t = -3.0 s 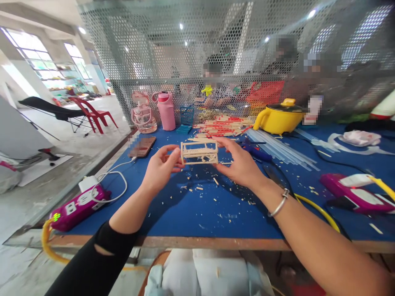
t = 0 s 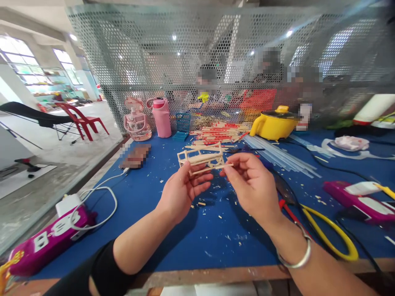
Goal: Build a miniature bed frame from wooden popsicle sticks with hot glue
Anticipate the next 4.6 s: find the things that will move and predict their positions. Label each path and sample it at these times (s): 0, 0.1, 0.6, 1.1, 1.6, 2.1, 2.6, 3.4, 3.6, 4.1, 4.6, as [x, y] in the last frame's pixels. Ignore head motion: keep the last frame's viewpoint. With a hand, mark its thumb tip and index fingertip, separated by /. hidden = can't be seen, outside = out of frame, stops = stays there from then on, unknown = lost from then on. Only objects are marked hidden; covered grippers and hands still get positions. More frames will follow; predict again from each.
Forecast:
miniature wooden bed frame: [201, 160] [201, 161] [202, 163] [201, 162] [202, 162] [201, 162] [202, 163] [185, 147] [185, 149] [195, 157] [191, 151]
short wooden stick piece: [222, 167] [218, 169] [212, 171] [211, 172] [212, 171] [211, 172] [211, 173] [213, 190] [212, 191] [211, 193] hidden
tiny wooden stick piece: hidden hidden hidden hidden hidden hidden hidden hidden hidden [205, 211] [212, 207]
left hand: [189, 161]/[205, 163] [189, 162]/[205, 162] [191, 167]/[206, 165] [190, 167]/[206, 165] [192, 168]/[207, 165] [208, 177]/[211, 170] [206, 177]/[212, 170] [181, 159]/[186, 152] [182, 160]/[186, 154] [191, 165]/[195, 163] [184, 157]/[191, 154]
right hand: [226, 167]/[226, 162] [222, 171]/[222, 171] [219, 174]/[216, 176] [218, 176]/[216, 177] [218, 175]/[216, 176] [218, 176]/[216, 178] [217, 177]/[216, 178] [212, 194]/[207, 188] [197, 204]/[193, 203] [209, 209]/[207, 213] [189, 190]/[186, 192]

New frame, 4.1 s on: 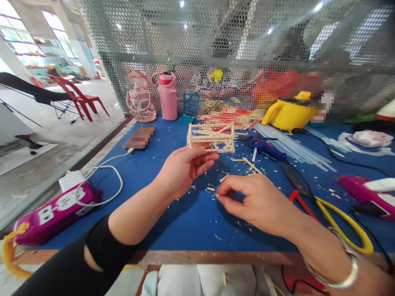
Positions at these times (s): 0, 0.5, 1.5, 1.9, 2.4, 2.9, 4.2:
miniature wooden bed frame: [211, 138] [207, 130] [218, 146] [220, 153] stops
tiny wooden stick piece: [217, 196] [227, 192] [253, 184] [230, 171] [228, 175] [227, 176] [237, 190]
left hand: [205, 147]/[210, 145] [198, 137]/[207, 134] [221, 164]/[229, 155] [229, 169]/[235, 158] [232, 177]/[239, 163] [231, 178]/[240, 165] [228, 175]/[236, 163]
right hand: [222, 194]/[220, 198] [199, 174]/[194, 176] [259, 182]/[257, 178] [237, 172]/[237, 173] [233, 173]/[233, 175] [234, 173]/[235, 179] [238, 190]/[235, 196]

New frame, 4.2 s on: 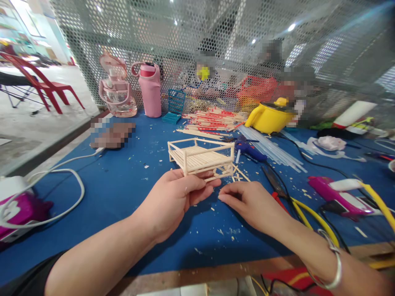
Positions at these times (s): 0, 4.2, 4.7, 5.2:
blue hot glue gun: [249, 150] [296, 210] [280, 220] [279, 217]
left hand: [210, 182]/[219, 168] [186, 144]/[211, 153] stops
right hand: [221, 195]/[218, 202] [279, 204]/[270, 177] [286, 219]/[267, 189] [282, 216]/[264, 185]

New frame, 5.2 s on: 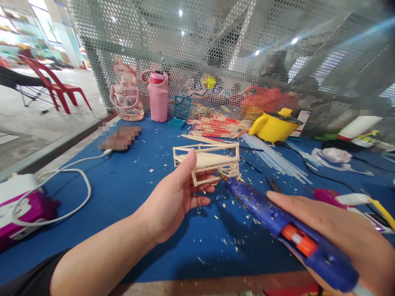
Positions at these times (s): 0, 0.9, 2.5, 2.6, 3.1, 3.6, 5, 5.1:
miniature wooden bed frame: [206, 163] [206, 163] [209, 160] [209, 161] [209, 155] [209, 155] [208, 159] [207, 159]
blue hot glue gun: [287, 229] [284, 221] [309, 173] [284, 150] [252, 156] [260, 161] stops
tiny wooden stick piece: hidden hidden hidden hidden hidden [230, 188] [230, 209] [234, 200]
left hand: [194, 151]/[217, 162] [194, 150]/[217, 163] [197, 151]/[216, 164] [198, 153]/[214, 165] [189, 151]/[210, 161] [184, 145]/[210, 159] [198, 151]/[215, 163] [199, 152]/[215, 163]
right hand: [288, 229]/[270, 196] [285, 218]/[265, 190] [302, 171]/[314, 146] [290, 163]/[295, 142] [262, 170]/[254, 164] [243, 191]/[231, 187] [232, 206]/[230, 210] [239, 203]/[236, 206]

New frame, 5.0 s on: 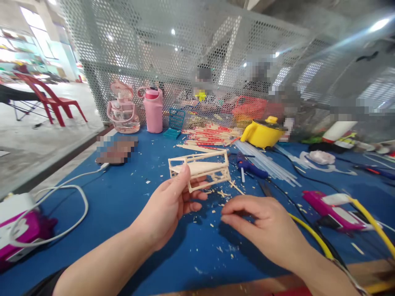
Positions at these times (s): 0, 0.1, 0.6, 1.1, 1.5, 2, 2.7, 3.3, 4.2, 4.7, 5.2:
miniature wooden bed frame: [199, 169] [199, 169] [198, 174] [199, 176] [199, 177] [199, 177] [195, 162] [189, 164] [190, 163] [193, 152] [194, 156]
tiny wooden stick piece: [222, 215] [225, 207] [220, 191] [219, 188] [218, 189] [218, 188] hidden hidden hidden hidden hidden
left hand: [190, 163]/[206, 173] [190, 164]/[206, 172] [195, 169]/[213, 177] [196, 173]/[215, 180] [199, 174]/[215, 181] [199, 174]/[216, 183] [175, 151]/[191, 167] [191, 171]/[188, 168] [159, 158]/[172, 167] [158, 137]/[152, 123] [181, 132]/[188, 130]
right hand: [224, 213]/[222, 217] [229, 209]/[226, 212] [226, 192]/[225, 193] [224, 191]/[222, 193] [222, 190]/[222, 193] [221, 187]/[224, 193] [214, 182]/[212, 147] [211, 182]/[214, 165] [212, 179]/[215, 172] [214, 154]/[213, 143] [208, 149]/[220, 136]

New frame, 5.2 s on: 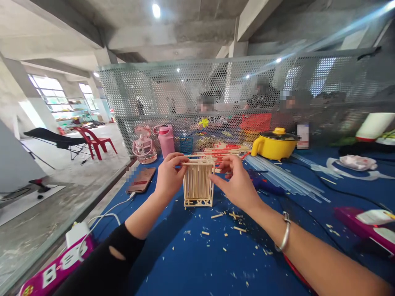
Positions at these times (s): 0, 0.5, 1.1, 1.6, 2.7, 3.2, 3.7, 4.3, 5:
miniature wooden bed frame: [199, 183] [202, 187] [201, 184] [214, 177] [211, 186] [210, 189] stops
left hand: [186, 164]/[191, 161] [183, 184]/[189, 173] [163, 172]/[164, 172] [203, 200]/[210, 197] [216, 202]/[213, 198] [209, 199]/[211, 200] [208, 199]/[210, 200] [203, 196]/[206, 200] [206, 198]/[193, 180]
right hand: [210, 176]/[219, 162] [206, 195]/[206, 175] [207, 197]/[211, 183] [218, 184]/[227, 171] [212, 189]/[225, 174] stops

